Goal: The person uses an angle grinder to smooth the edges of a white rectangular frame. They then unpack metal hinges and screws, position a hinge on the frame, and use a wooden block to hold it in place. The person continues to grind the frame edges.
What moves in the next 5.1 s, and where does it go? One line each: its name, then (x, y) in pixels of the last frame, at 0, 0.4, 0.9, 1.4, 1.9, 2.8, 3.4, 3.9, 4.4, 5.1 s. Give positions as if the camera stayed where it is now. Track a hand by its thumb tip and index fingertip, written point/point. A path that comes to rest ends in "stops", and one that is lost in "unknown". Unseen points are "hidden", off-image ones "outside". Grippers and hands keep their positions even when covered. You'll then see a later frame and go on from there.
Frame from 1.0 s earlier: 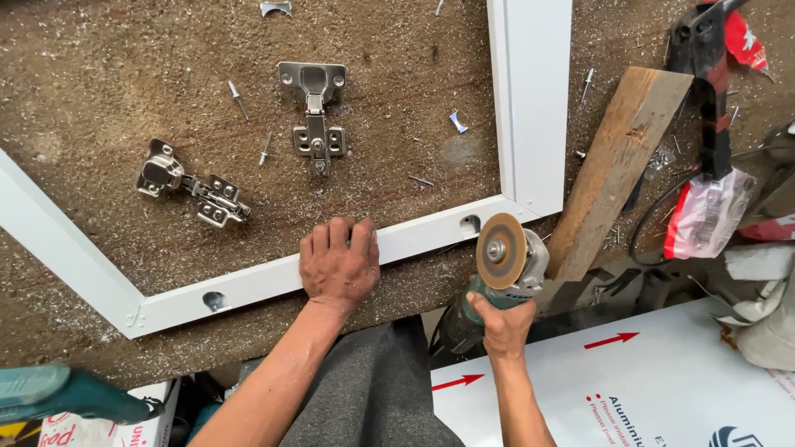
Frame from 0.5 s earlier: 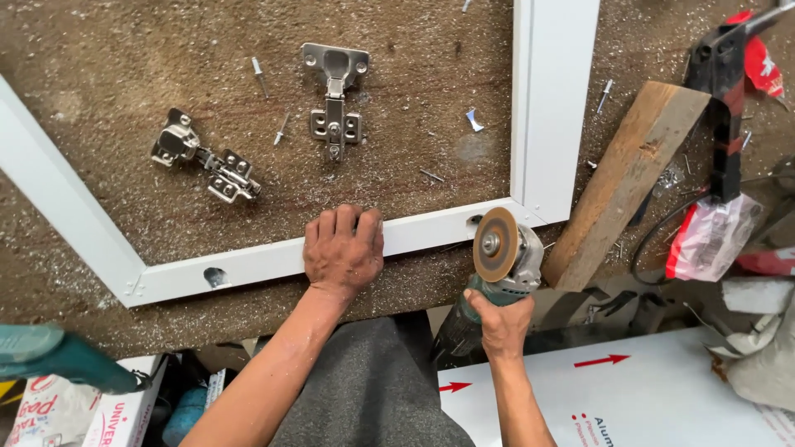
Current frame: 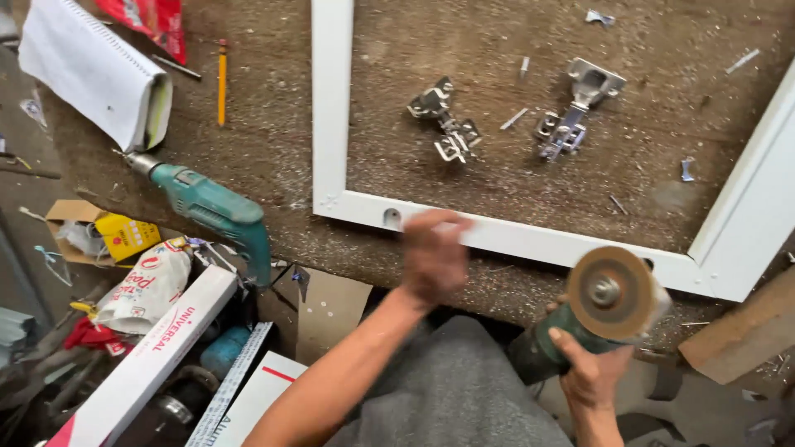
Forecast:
teal angle grinder with brown disc: (588, 320) (435, 280) (431, 292) (437, 291) (436, 292) (435, 290) (433, 290) (459, 289) (454, 280) (453, 279)
left hand: (456, 239)/(470, 224) (347, 167)/(304, 123) (362, 187)/(323, 141) stops
right hand: (556, 326)/(600, 284) (401, 293)/(427, 271) (398, 283)/(441, 281) (408, 288)/(450, 281) (410, 293)/(454, 283) (407, 291)/(443, 280) (404, 293)/(434, 282) (429, 302)/(458, 275) (430, 294)/(457, 278) (428, 294)/(455, 274)

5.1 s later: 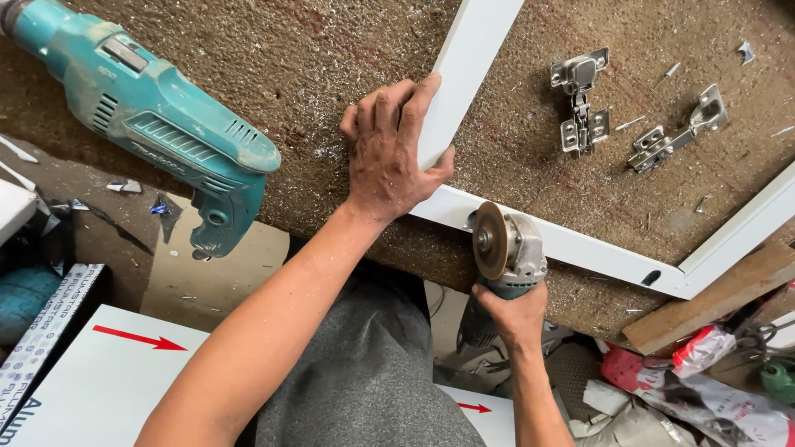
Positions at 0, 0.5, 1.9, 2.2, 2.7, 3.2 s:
teal angle grinder with brown disc: (504, 273) (512, 278) (522, 272) (520, 272) (487, 286) (480, 281)
right hand: (477, 288)/(500, 266) (486, 297)/(505, 272) (500, 291)/(522, 266) (503, 294)/(526, 259) (462, 295)/(476, 277) (455, 284)/(469, 271)

